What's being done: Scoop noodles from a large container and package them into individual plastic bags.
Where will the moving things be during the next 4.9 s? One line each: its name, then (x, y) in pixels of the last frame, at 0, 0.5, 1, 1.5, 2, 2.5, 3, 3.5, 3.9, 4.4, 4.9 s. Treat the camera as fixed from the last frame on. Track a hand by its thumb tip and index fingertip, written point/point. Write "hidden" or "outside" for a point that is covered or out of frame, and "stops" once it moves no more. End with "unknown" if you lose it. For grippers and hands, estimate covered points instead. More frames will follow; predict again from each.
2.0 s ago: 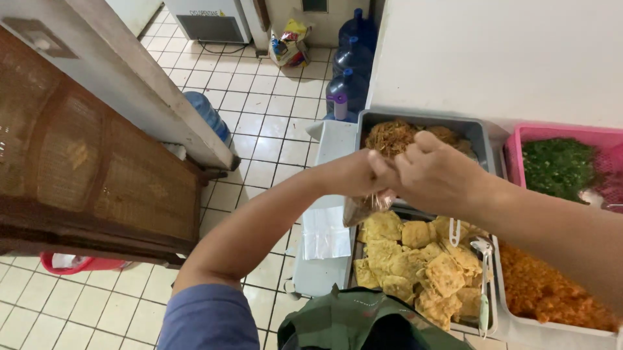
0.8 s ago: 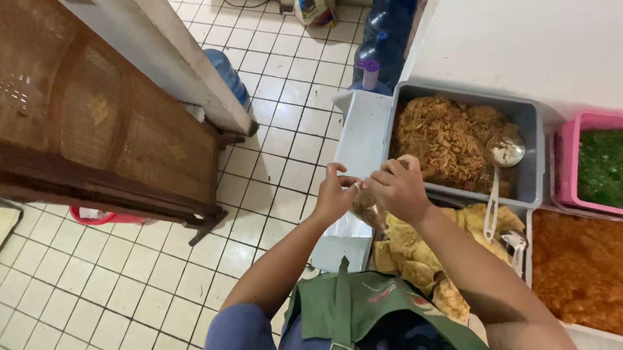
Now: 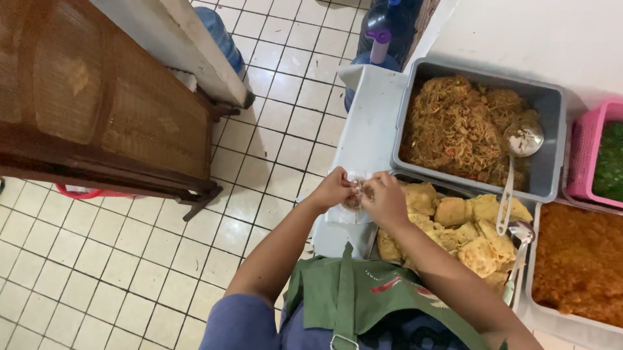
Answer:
clear plastic bag of noodles: (354, 194) (357, 199) (360, 174) (362, 152) (366, 144) stops
clear plastic bag: hidden hidden hidden (352, 194) (368, 183) (395, 185) (428, 165) (462, 169) (469, 189) (463, 196) (479, 202)
left hand: (357, 189)/(348, 180) (354, 193)/(356, 188) (364, 158)/(366, 160) (354, 125)/(351, 125) (346, 135)/(343, 131) (365, 183)/(369, 173) (386, 161)/(388, 162) (433, 166)/(427, 173) (463, 192)/(450, 186) (464, 189)/(465, 169) (472, 209)/(472, 186)
right hand: (363, 197)/(366, 189) (360, 186)/(369, 185) (371, 144)/(379, 150) (355, 217)/(345, 207) (391, 173)/(386, 175) (421, 148)/(420, 157) (441, 161)/(457, 156) (485, 182)/(485, 183) (476, 188)/(481, 180) (475, 202)/(477, 190) (497, 207)/(509, 183)

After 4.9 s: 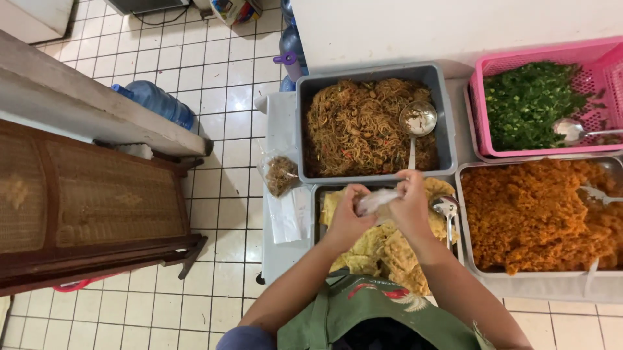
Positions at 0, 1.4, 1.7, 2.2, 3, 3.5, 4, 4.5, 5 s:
clear plastic bag: (378, 202) (327, 191) (324, 188) (337, 170) (359, 131) (359, 131) (355, 128) (358, 129) (341, 126)
metal ladle with white handle: (413, 148) (415, 113) (426, 138) (424, 145) (393, 149) (406, 137) (402, 147) (396, 152) (413, 140)
left hand: (369, 211)/(362, 191) (317, 185)/(319, 179) (314, 179)/(315, 179) (323, 160)/(329, 161) (334, 115)/(351, 120) (323, 112)/(344, 112) (319, 109)/(345, 108) (319, 107)/(349, 106) (306, 112)/(337, 109)
right hand: (394, 201)/(398, 177) (448, 151)/(434, 131) (447, 185)/(443, 164) (450, 168)/(446, 173) (412, 202)/(410, 179) (423, 199)/(423, 173) (434, 209)/(427, 181) (428, 209)/(420, 182) (427, 193)/(427, 173)

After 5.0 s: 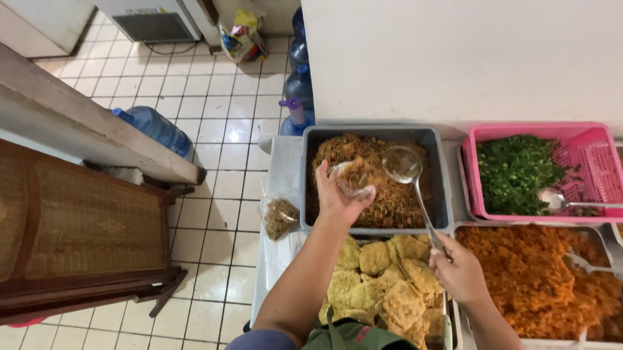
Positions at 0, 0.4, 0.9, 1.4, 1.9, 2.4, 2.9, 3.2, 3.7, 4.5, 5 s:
clear plastic bag: (352, 179) (334, 176) (332, 173) (332, 177) (335, 176) (339, 175) (340, 175) (335, 175) (325, 178) (330, 178) (331, 178)
metal ladle with white handle: (419, 196) (398, 163) (444, 205) (440, 228) (439, 187) (418, 208) (417, 191) (400, 176) (402, 174) (409, 204) (417, 201)
left hand: (321, 163)/(350, 162) (302, 160)/(328, 160) (299, 162)/(322, 159) (299, 167)/(321, 162) (306, 164)/(329, 160) (310, 164)/(332, 160) (310, 163)/(331, 158) (305, 164)/(327, 159) (297, 168)/(317, 162) (302, 167)/(323, 161) (302, 167)/(323, 161)
right hand: (434, 253)/(433, 233) (426, 206)/(416, 182) (470, 253)/(466, 234) (451, 277)/(443, 252) (447, 226)/(448, 209) (441, 232)/(431, 224) (427, 219)/(422, 204) (426, 213)/(421, 197) (434, 213)/(422, 193) (433, 234)/(425, 234) (452, 230)/(435, 223)

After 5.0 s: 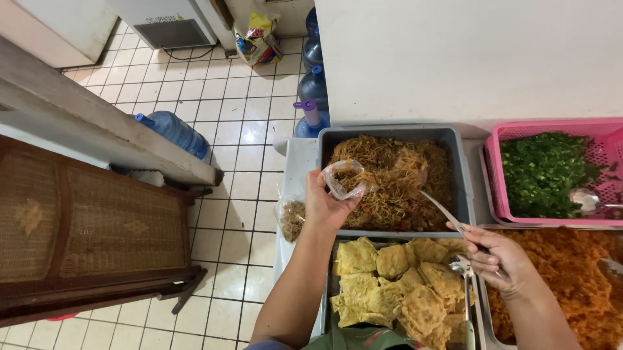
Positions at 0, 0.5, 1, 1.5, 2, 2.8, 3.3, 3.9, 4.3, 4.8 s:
clear plastic bag: (346, 180) (356, 175) (371, 168) (370, 169) (384, 165) (398, 174) (400, 172) (391, 151) (358, 198) (338, 201)
metal ladle with white handle: (435, 202) (450, 195) (441, 197) (442, 200) (423, 191) (446, 203) stops
left hand: (316, 169)/(337, 162) (330, 161)/(349, 159) (347, 151)/(361, 154) (344, 153)/(359, 155) (358, 146)/(374, 148) (398, 153)/(399, 152) (405, 139)/(411, 134) (391, 110)/(397, 105) (386, 169)/(388, 173) (360, 184)/(368, 173)
right hand: (472, 232)/(454, 225) (484, 232)/(464, 220) (478, 233)/(458, 223) (468, 236)/(455, 225) (442, 243)/(432, 228) (437, 172)/(438, 148) (404, 146)/(408, 136) (387, 151)/(396, 102) (337, 153)/(329, 140) (389, 184)/(399, 198)

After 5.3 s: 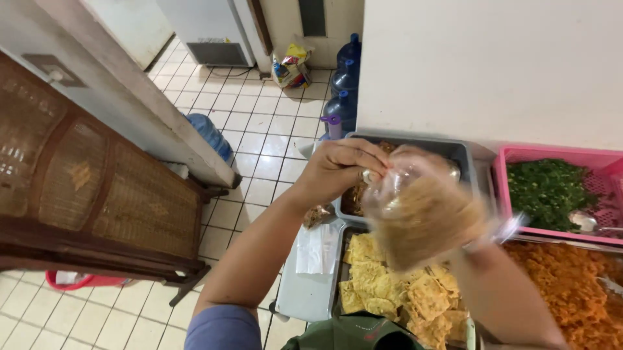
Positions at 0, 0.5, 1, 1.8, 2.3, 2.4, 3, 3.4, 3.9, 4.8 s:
clear plastic bag: (423, 214) (353, 217) (319, 249) (313, 269) (314, 244) (316, 239) (315, 159) (324, 174) (331, 173) (331, 173)
left hand: (378, 174)/(385, 171) (340, 187)/(325, 167) (312, 240)/(297, 233) (304, 261)/(305, 253) (303, 244)/(306, 243) (305, 240)/(310, 227) (302, 238)/(288, 230) (307, 252)/(296, 250) (309, 262)/(294, 241) (311, 273)/(300, 245)
right hand: (400, 177)/(396, 166) (347, 194)/(350, 188) (313, 241)/(316, 238) (304, 257)/(309, 256) (301, 225)/(298, 232) (304, 220)/(305, 229) (317, 142)/(314, 152) (321, 174)/(324, 172) (302, 233)/(295, 231) (321, 248)/(319, 247)

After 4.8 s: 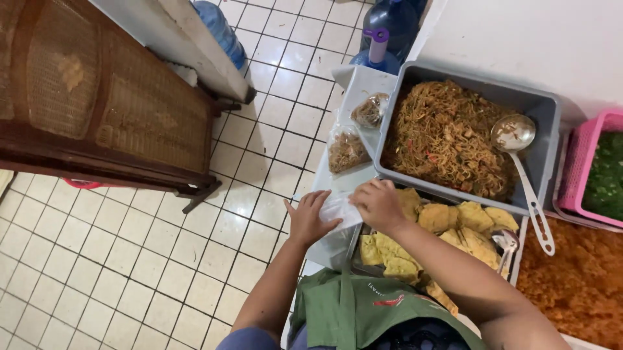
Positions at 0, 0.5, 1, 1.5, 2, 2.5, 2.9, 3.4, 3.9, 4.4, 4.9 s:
clear plastic bag: (339, 208) (388, 171) (482, 160) (492, 228) (503, 254) (489, 224) (501, 227) (494, 210) (498, 224) (460, 211) (450, 210)
metal ladle with white handle: (521, 172) (521, 172) (521, 172) (521, 172) (521, 172) (521, 172) (521, 172) (521, 172) (521, 172) (529, 169) (566, 181)
left hand: (340, 223)/(329, 192) (332, 206)/(333, 199) (417, 218)/(399, 180) (460, 205)/(460, 210) (498, 206)/(488, 225) (483, 212)/(471, 217) (497, 215)/(486, 201) (473, 220)/(469, 200) (488, 226)/(489, 209) (443, 208)/(443, 176) (438, 201)/(441, 183)
right hand: (356, 202)/(353, 201) (443, 154)/(437, 158) (564, 156)/(543, 160) (493, 223)/(500, 211) (498, 228)/(497, 213) (505, 224)/(504, 218) (527, 206)/(533, 201) (511, 224)/(510, 212) (506, 226)/(517, 200) (543, 203)/(538, 205) outside/(614, 216)

